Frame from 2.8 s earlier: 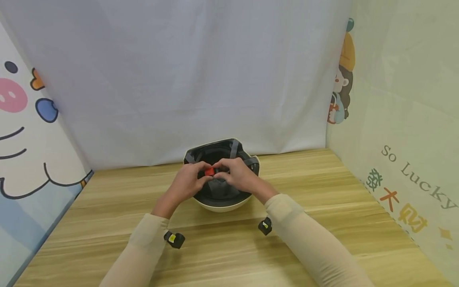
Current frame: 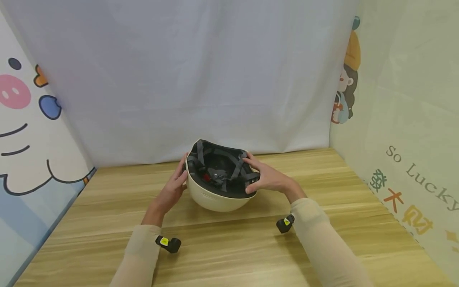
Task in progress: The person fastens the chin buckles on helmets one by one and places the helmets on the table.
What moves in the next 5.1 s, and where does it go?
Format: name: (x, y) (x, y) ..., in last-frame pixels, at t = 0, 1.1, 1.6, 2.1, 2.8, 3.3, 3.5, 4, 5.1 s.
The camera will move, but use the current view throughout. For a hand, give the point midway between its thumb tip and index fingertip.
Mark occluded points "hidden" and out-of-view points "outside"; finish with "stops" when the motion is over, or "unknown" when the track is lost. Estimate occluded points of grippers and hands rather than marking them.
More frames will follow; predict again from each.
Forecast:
right hand: (239, 171) (239, 177) (238, 182) (236, 184) (232, 184) (233, 187) stops

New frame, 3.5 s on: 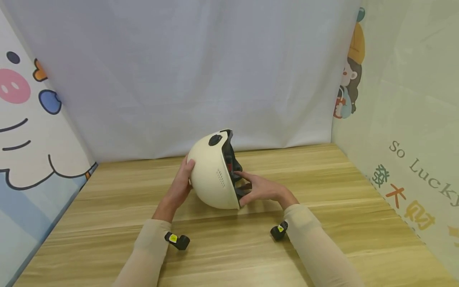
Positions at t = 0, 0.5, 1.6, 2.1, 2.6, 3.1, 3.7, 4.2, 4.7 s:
left hand: (193, 154) (193, 154) (195, 155) (195, 156) (194, 154) (194, 154) (194, 154) (195, 155) (202, 165)
right hand: (233, 183) (232, 184) (233, 184) (232, 185) (233, 180) (244, 144) (219, 127) (219, 139) (226, 138)

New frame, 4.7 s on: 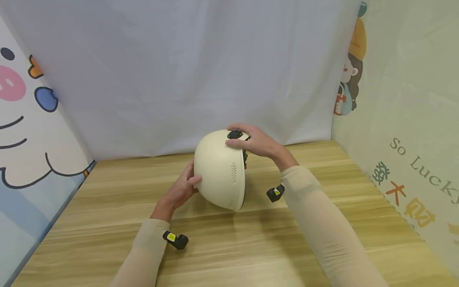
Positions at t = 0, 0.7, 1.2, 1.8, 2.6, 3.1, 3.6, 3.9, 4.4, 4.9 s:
cream helmet with chin strap: (220, 170) (222, 169) (222, 170) (227, 169) (228, 168) (227, 169) (227, 172) (229, 173) stops
right hand: (225, 136) (227, 136) (228, 137) (236, 136) (245, 137) (247, 142) (248, 147) (251, 147) (250, 149) (246, 148)

